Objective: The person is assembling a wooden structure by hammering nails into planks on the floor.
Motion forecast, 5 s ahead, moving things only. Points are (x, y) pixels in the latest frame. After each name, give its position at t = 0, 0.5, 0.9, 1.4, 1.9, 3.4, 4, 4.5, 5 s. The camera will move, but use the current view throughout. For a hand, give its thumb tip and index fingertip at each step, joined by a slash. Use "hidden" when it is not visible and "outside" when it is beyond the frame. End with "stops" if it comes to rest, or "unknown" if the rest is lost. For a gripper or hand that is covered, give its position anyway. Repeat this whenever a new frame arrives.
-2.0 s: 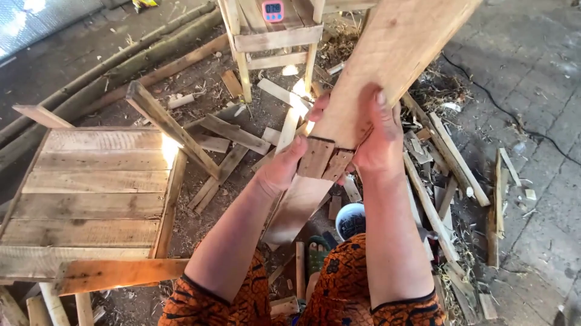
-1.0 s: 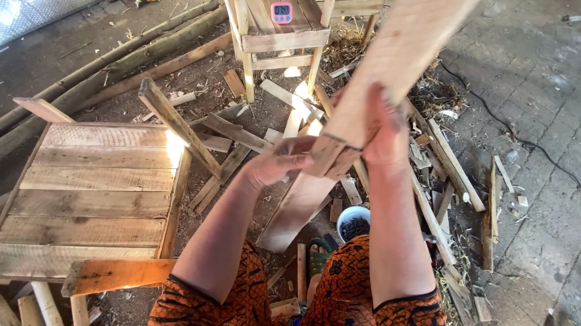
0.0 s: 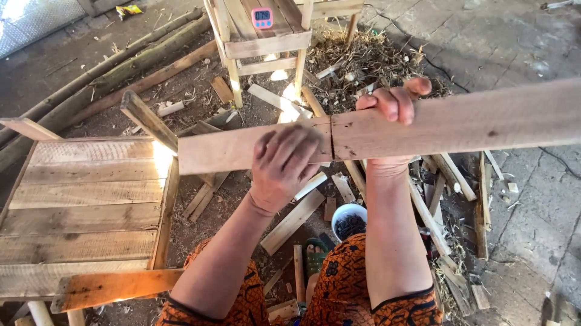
long spliced wooden plank: (350, 136) (337, 132) (296, 193) (266, 212) (269, 220) (267, 225) stops
claw hammer with wooden handle and black grip: hidden (440, 284) (456, 269) (500, 306) (382, 248) (285, 235) (291, 236) (285, 228) (288, 226)
left hand: (323, 153)/(315, 138) (321, 163)/(310, 124) (281, 217)/(276, 189) (259, 230)/(252, 206) (255, 243)/(251, 215) (253, 259)/(233, 229) (245, 256)/(234, 237) stops
right hand: (447, 115)/(440, 90) (439, 229)/(440, 218) (441, 292)/(450, 281) (491, 318)/(497, 303) (381, 263)/(379, 260) (294, 242)/(278, 235) (296, 244)/(282, 239) (295, 239)/(271, 225) (291, 235)/(274, 228)

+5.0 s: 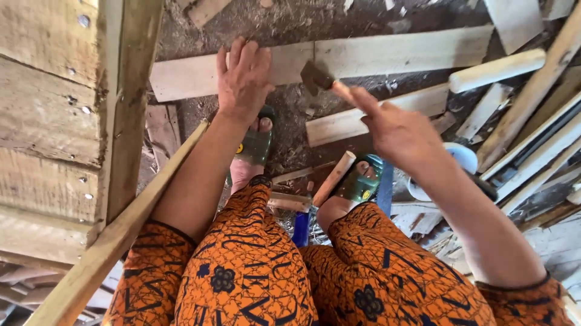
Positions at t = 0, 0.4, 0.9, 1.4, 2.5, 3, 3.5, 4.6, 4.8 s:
claw hammer with wooden handle and black grip: (377, 113) (378, 115) (392, 100) (371, 93) (395, 79) (369, 92) (366, 95) (361, 110) (365, 106)
left hand: (267, 85)/(265, 53) (267, 83)/(265, 48) (300, 85)/(296, 36) (288, 81)/(280, 39) (287, 83)/(281, 41) (282, 73)/(296, 37) (292, 76)/(285, 32) (287, 76)/(282, 37) (285, 77)/(284, 37)
right hand: (362, 114)/(342, 86) (366, 113)/(347, 89) (378, 112)/(376, 77) (357, 100)/(345, 82) (392, 89)/(388, 55) (363, 106)/(354, 72) (349, 102)/(344, 73) (356, 118)/(343, 90) (357, 113)/(347, 86)

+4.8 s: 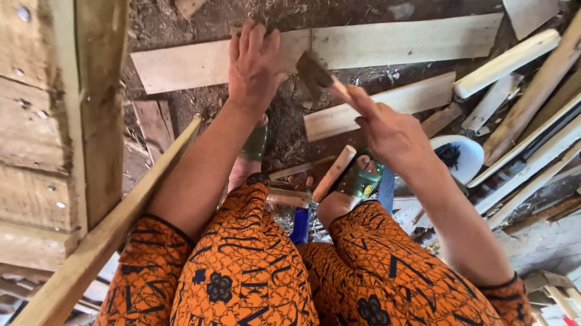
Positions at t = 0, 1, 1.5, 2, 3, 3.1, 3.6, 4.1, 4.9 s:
long spliced wooden plank: (318, 49) (315, 50) (344, 40) (474, 182) hidden hidden hidden hidden hidden
claw hammer with wooden handle and black grip: (365, 113) (367, 117) (360, 175) (319, 271) stops
left hand: (279, 73)/(277, 31) (307, 67)/(306, 22) (318, 69)/(322, 18) (376, 285)/(382, 232) unknown
right hand: (357, 115)/(346, 87) (363, 125)/(354, 91) (358, 180)/(356, 158) (464, 180)/(469, 161) unknown

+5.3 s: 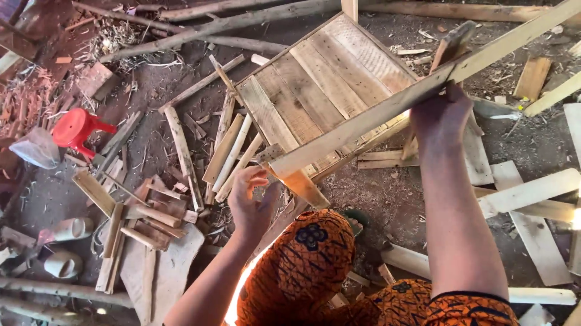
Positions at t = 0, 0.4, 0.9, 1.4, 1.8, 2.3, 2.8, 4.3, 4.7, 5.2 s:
long spliced wooden plank: (440, 80) (424, 74) (441, 51) (440, 33) (446, 36) (442, 39) (433, 49) (414, 53) (436, 33) (434, 33)
left hand: (278, 181)/(263, 167) (265, 174)/(259, 169) (268, 158)/(261, 151) (269, 154)/(257, 139) (271, 151)/(259, 137) (271, 157)/(257, 142) (265, 167)/(256, 160) (243, 154)/(241, 144) (256, 145)/(252, 138) (256, 143)/(249, 135)
right hand: (447, 83)/(454, 67) (432, 83)/(441, 69) (446, 56)/(471, 37) (446, 43)/(479, 29) (447, 40)/(450, 28) (448, 39)/(451, 37) (448, 34)/(448, 35) (425, 47)/(421, 46) (445, 16)/(437, 30) (441, 23)/(434, 36)

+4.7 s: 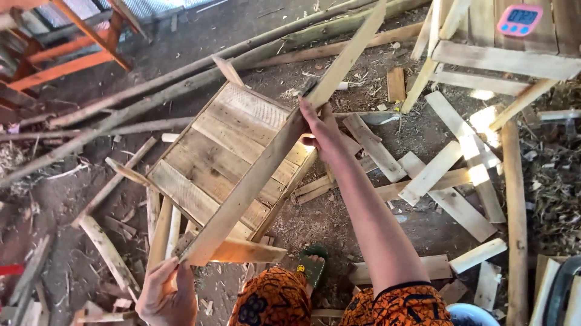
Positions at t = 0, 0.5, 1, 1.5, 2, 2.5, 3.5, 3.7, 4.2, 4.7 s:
long spliced wooden plank: (301, 113) (300, 113) (323, 124) (337, 241) (357, 267) (330, 267) (358, 257) (357, 251) (412, 214) (404, 152)
left hand: (185, 267)/(177, 263) (184, 265)/(173, 261) (193, 278)/(181, 266) (325, 299)/(288, 213) (330, 301)/(315, 244) (323, 315)/(308, 244) (311, 300)/(309, 244) (316, 299)/(303, 242) (268, 290)/(273, 259) (214, 286)/(217, 271)
right hand: (302, 100)/(303, 106) (302, 105)/(303, 111) (328, 110)/(325, 122) (324, 308)/(314, 224) (381, 305)/(373, 197) (344, 283)/(353, 196) (410, 253)/(404, 169) (410, 259)/(397, 168) (502, 165)/(470, 155) (416, 141)/(414, 125)

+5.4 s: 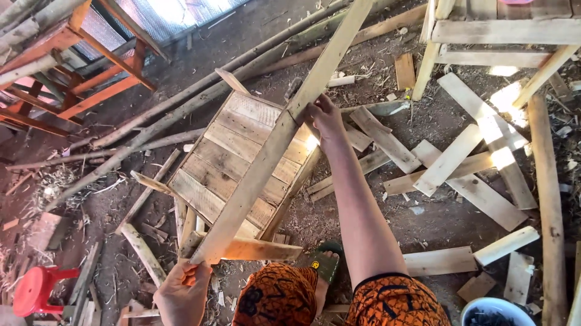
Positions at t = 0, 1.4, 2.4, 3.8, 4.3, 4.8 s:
long spliced wooden plank: (292, 112) (316, 117) (265, 118) (290, 124) (267, 111) (286, 116)
left hand: (204, 269)/(201, 264) (229, 272)/(211, 245) (194, 275)/(190, 278) unknown
right hand: (307, 109)/(309, 93) (346, 96)/(339, 91) (276, 97)/(280, 84) (305, 102)/(312, 94) (274, 86)/(292, 72) (309, 93)/(311, 81)

